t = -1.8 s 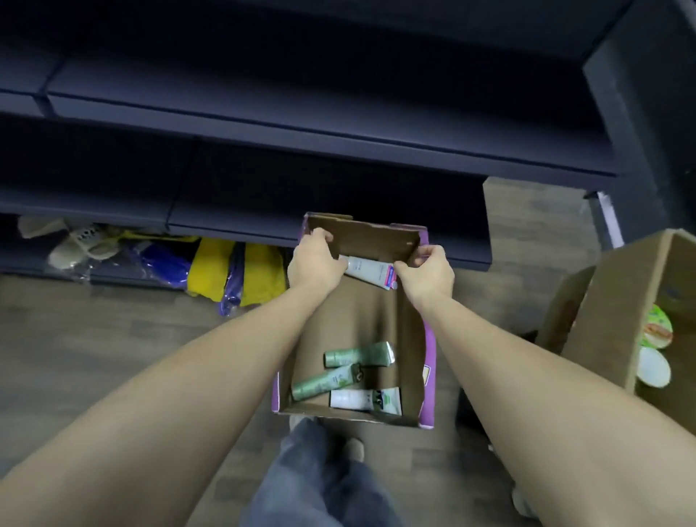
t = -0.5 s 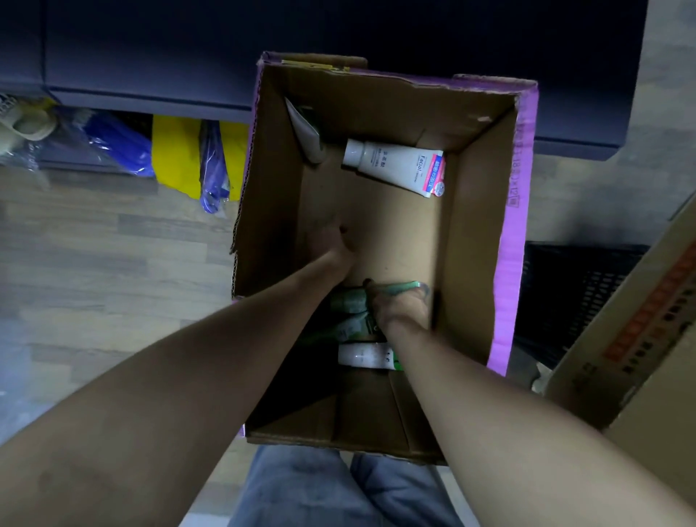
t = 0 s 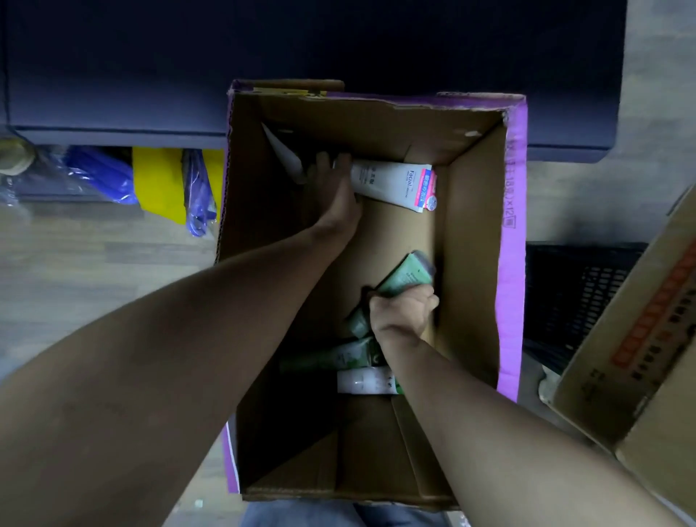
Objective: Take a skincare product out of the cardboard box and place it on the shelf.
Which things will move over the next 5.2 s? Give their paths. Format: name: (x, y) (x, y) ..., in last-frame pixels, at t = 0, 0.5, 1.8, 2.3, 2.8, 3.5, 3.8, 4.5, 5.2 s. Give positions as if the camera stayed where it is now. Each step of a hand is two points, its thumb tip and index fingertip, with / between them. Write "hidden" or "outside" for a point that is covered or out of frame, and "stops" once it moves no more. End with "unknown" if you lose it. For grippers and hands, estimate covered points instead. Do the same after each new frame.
white facial wash tube with pink and blue top: (387, 183) (385, 192) (307, 291) (308, 278) hidden hidden hidden hidden hidden
pale green tube with shiny top: (391, 289) (391, 290) (422, 369) outside hidden hidden hidden hidden hidden
left hand: (351, 194)/(347, 161) (361, 213)/(350, 176) (332, 342)/(276, 315) (331, 375)/(237, 308) unknown
right hand: (367, 287)/(412, 291) (366, 286)/(415, 288) (383, 343)/(439, 315) (453, 362)/(536, 301) unknown

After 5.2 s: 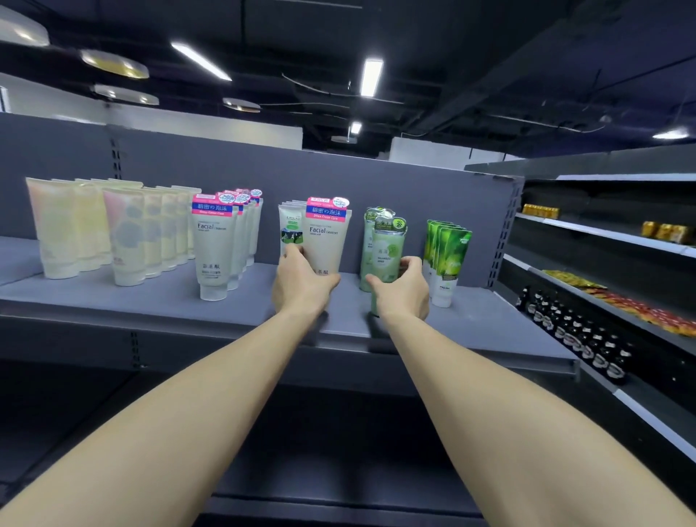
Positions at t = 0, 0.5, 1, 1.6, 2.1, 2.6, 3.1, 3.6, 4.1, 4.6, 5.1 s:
white facial wash tube with pink and blue top: (323, 244) (332, 246) (314, 245) (262, 246) (220, 247) (216, 249) (216, 246) (223, 250) (218, 259) (218, 259) hidden
left hand: (337, 273)/(305, 253) (342, 272)/(314, 256) (323, 271)/(293, 252) (271, 280)/(235, 260) (212, 281)/(180, 261) (209, 279)/(177, 259) (204, 290)/(178, 271) (210, 296)/(179, 271) (220, 346)/(213, 340) (262, 521)/(254, 514) outside
right hand: (370, 272)/(397, 265) (362, 267)/(388, 262) (357, 269)/(395, 266) (333, 279)/(354, 274) (270, 281)/(287, 276) (265, 285)/(277, 279) (275, 293)/(285, 287) (277, 297)/(287, 291) (290, 351)/(309, 348) outside/(341, 510) outside

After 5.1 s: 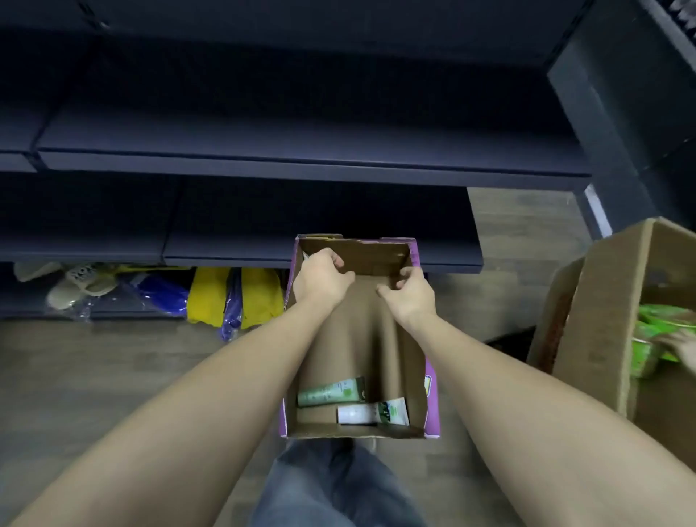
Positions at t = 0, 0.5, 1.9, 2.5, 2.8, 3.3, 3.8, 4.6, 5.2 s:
pale green tube with shiny top: (331, 392) (331, 392) (331, 353) (327, 354) (329, 348) (342, 309) (350, 231) hidden hidden
white tube with green and black label: (373, 413) (373, 413) (381, 348) (359, 351) (366, 347) (379, 310) (413, 243) hidden hidden
left hand: (351, 269)/(343, 265) (356, 328)/(351, 322) (326, 370)/(316, 360) (331, 373)/(314, 359) (336, 368)/(316, 358) (350, 330)/(329, 319) (365, 256)/(331, 240) outside unknown
right hand: (379, 283)/(401, 271) (373, 366)/(393, 362) (378, 372)/(371, 349) (361, 376)/(370, 348) (358, 366)/(370, 356) (371, 333)/(384, 320) (398, 267)/(414, 249) outside outside

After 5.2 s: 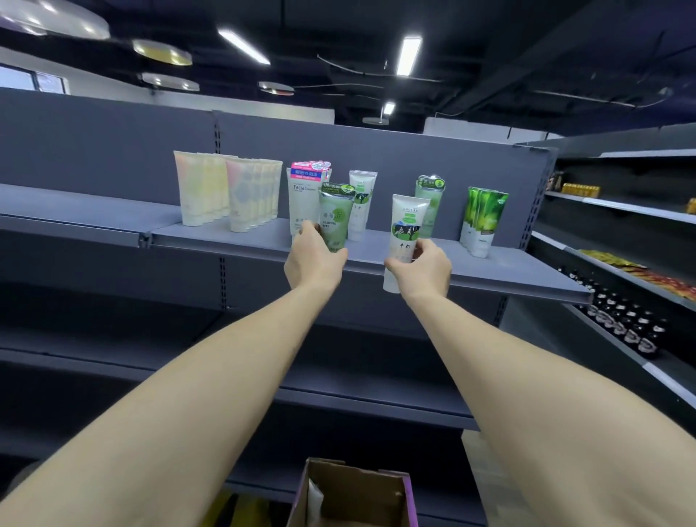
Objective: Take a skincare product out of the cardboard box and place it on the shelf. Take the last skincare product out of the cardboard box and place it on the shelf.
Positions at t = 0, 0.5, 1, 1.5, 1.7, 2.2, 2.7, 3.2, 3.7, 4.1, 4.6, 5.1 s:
pale green tube with shiny top: (334, 223) (324, 216) (325, 217) (328, 213) (326, 213) (345, 214) (420, 217) (431, 213) (432, 214) (429, 217) (429, 217) hidden
white tube with green and black label: (403, 239) (362, 207) (358, 208) (360, 205) (359, 204) (363, 203) (363, 203) (363, 203) (363, 203) (363, 203) (363, 203) hidden
left hand: (342, 246)/(318, 233) (333, 237)/(313, 225) (334, 236)/(315, 223) (340, 229)/(320, 218) (338, 231)/(318, 219) (356, 234)/(339, 220) (432, 231)/(411, 220) (439, 232)/(420, 218) (443, 237)/(419, 223) (427, 238)/(412, 224) (396, 287)/(391, 290) (365, 445)/(357, 437)
right hand: (387, 258)/(402, 248) (355, 221)/(374, 215) (351, 225)/(366, 223) (352, 222)/(366, 219) (353, 221)/(367, 219) (371, 224)/(388, 223) (447, 232)/(449, 234) (447, 231)/(447, 230) (452, 236)/(450, 231) (448, 241)/(447, 236) (424, 284)/(426, 302) (389, 439)/(404, 425)

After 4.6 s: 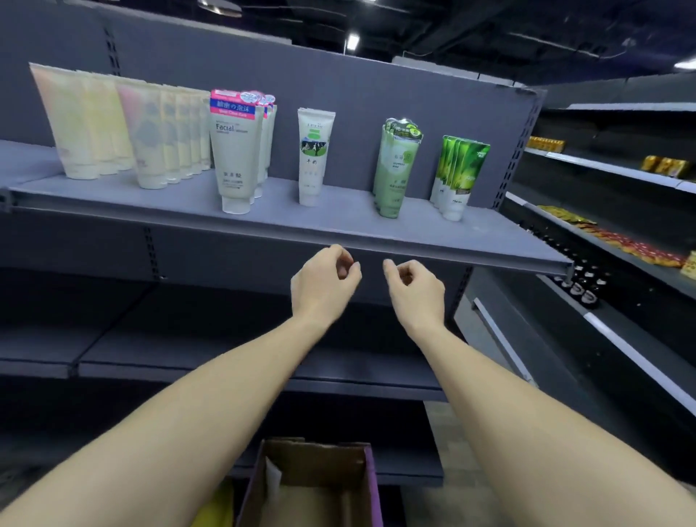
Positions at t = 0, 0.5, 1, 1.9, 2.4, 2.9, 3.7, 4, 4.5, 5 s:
bright green tube with white base: (272, 478) (272, 478) (272, 478) (274, 479) (289, 508) (311, 518) (350, 524) (376, 498) (414, 367) (475, 209)
left hand: (356, 262)/(350, 267) (321, 437)/(313, 427) outside outside outside outside outside (320, 514)/(303, 487) (340, 357)/(331, 335) (384, 216)/(378, 195)
right hand: (391, 258)/(393, 280) (349, 429)/(365, 409) (317, 502)/(328, 485) (275, 502)/(282, 491) outside/(306, 526) outside outside (354, 513)/(375, 497) (388, 376)/(413, 365) (444, 228)/(471, 220)

